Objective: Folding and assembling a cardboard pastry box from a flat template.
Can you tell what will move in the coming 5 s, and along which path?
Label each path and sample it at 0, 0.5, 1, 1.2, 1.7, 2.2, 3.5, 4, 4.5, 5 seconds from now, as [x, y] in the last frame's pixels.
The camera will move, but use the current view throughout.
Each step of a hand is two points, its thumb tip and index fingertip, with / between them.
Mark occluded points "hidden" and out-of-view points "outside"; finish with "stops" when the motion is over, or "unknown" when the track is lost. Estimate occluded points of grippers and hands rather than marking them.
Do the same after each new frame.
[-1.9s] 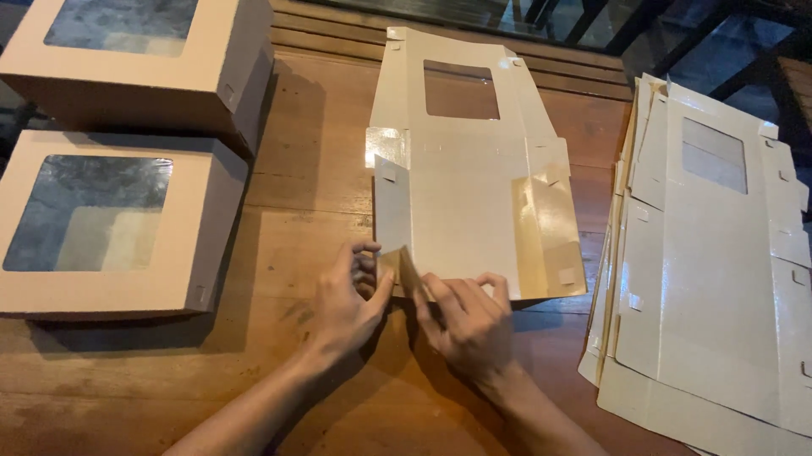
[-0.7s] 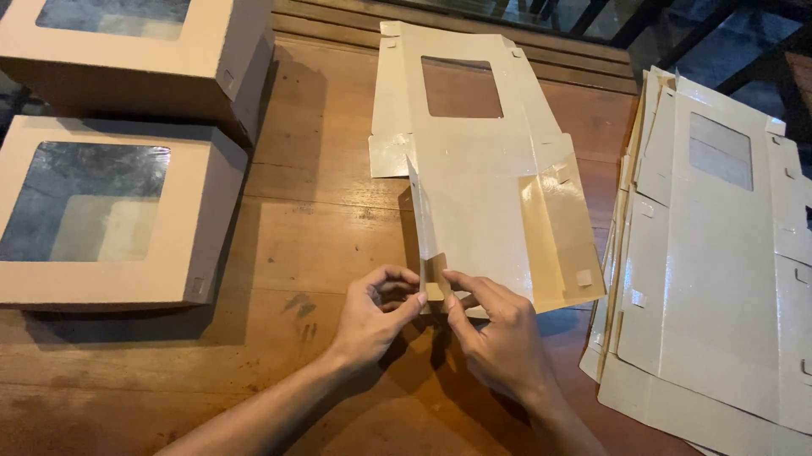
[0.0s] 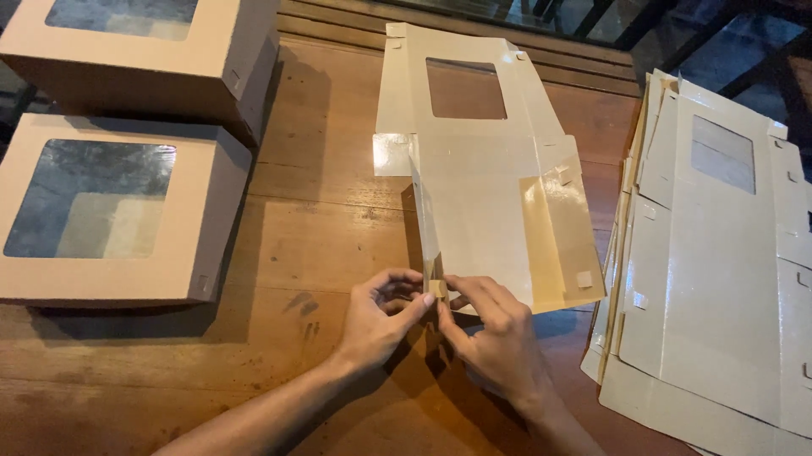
cardboard pastry box template with window: [475, 168] [474, 169] [472, 171] [477, 166] [468, 170] [469, 173] [463, 183] [461, 186] [445, 189] [429, 216]
left hand: [431, 298]/[425, 282] [434, 306]/[430, 281] [432, 304]/[432, 278] [427, 313]/[428, 269] [452, 358]/[432, 276] [415, 300]/[421, 298] [412, 297]/[395, 319] [393, 306]/[393, 316] [351, 298]/[335, 318] [353, 282]/[316, 326]
right hand: [439, 307]/[443, 280] [440, 303]/[444, 278] [433, 306]/[441, 275] [427, 316]/[441, 268] [417, 332]/[446, 269] [423, 316]/[429, 297] [405, 357]/[420, 319] [428, 347]/[449, 307] [574, 228]/[589, 226] [545, 226]/[543, 213]

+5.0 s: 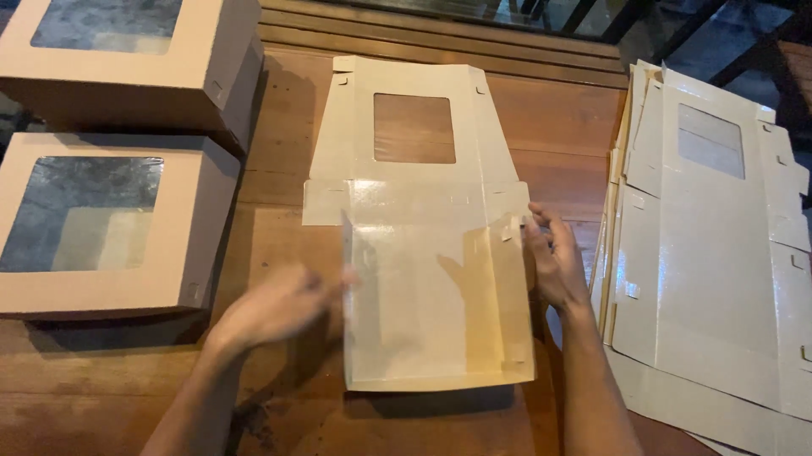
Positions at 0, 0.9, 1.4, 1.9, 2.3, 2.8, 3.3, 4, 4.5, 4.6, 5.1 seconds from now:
cardboard pastry box template with window: [416, 215] [427, 214] [429, 214] [426, 218] [427, 220] [426, 232] [430, 249] [406, 226] stops
left hand: [342, 284]/[308, 330] [349, 216]/[342, 186] [365, 228]/[365, 159] [394, 233]/[371, 172] [390, 236]/[368, 194] [365, 236]/[351, 241] [352, 273]/[334, 276] [334, 231]/[330, 206] [455, 257]/[454, 244] [473, 245]/[463, 244] [476, 231]/[475, 234]
right hand: [529, 219]/[529, 207] [505, 242]/[519, 192] [520, 253]/[523, 179] [516, 262]/[532, 168] [499, 251]/[545, 165] [514, 229]/[521, 234] [516, 260]/[536, 251] [473, 246]/[476, 238] [468, 243]/[473, 238] [471, 245]/[478, 240] [468, 250]/[475, 239]

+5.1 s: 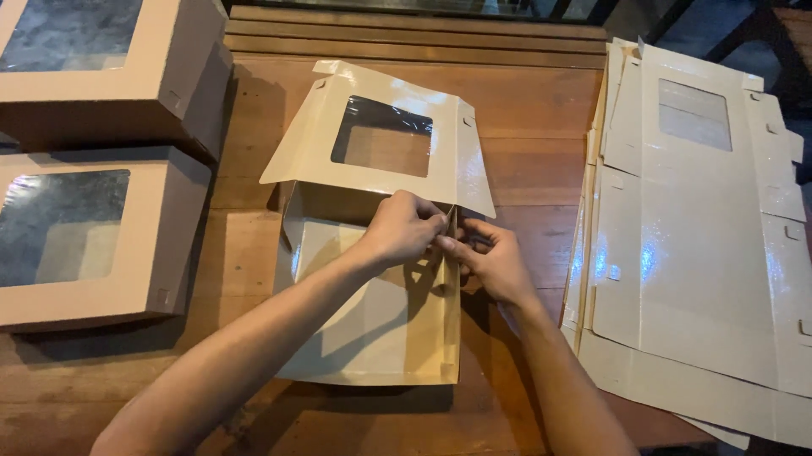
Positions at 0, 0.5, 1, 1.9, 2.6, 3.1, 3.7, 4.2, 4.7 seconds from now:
cardboard pastry box template with window: [374, 215] [374, 215] [377, 214] [374, 219] [374, 217] [372, 219] [394, 222] [414, 223] [423, 235]
left hand: [441, 221]/[443, 225] [434, 220]/[436, 227] [438, 220]/[439, 230] [445, 234]/[443, 241] [447, 236]/[448, 226] [443, 238]/[450, 233] [310, 200]/[291, 226] [345, 221]/[333, 227] [350, 239]/[340, 234]
right hand: [432, 240]/[443, 229] [455, 232]/[463, 218] [451, 234]/[459, 217] [453, 233]/[465, 212] [462, 224]/[465, 212] [457, 229]/[459, 222] [482, 232]/[491, 214] [488, 226]/[495, 214] [421, 276]/[416, 252]

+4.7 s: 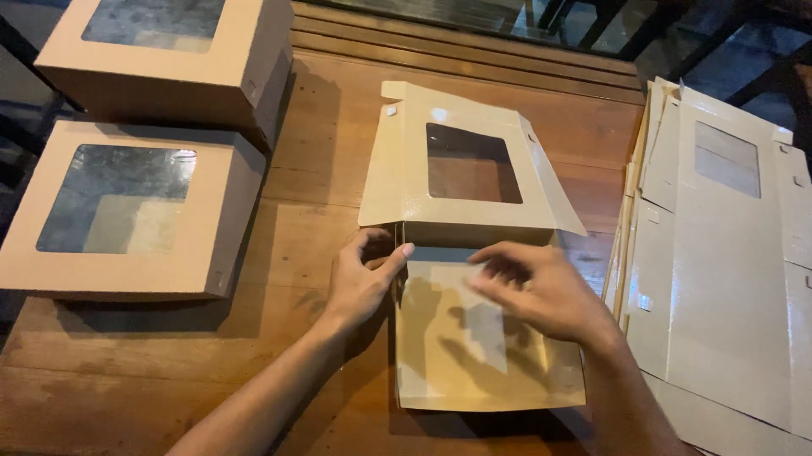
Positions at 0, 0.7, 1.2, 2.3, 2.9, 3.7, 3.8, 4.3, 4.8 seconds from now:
left hand: [409, 243]/[391, 236] [410, 244]/[391, 243] [400, 244]/[401, 246] [393, 250]/[395, 253] [407, 274]/[400, 247] [396, 263]/[397, 247] [397, 263]/[396, 248] [392, 261]/[395, 246] [396, 264]/[403, 255]
right hand: [478, 286]/[471, 262] [403, 281]/[404, 237] [417, 265]/[405, 234] [410, 265]/[407, 237] [409, 266]/[407, 244] [403, 256]/[412, 250] [403, 254]/[411, 250] [404, 255]/[415, 252] [401, 264]/[416, 264]

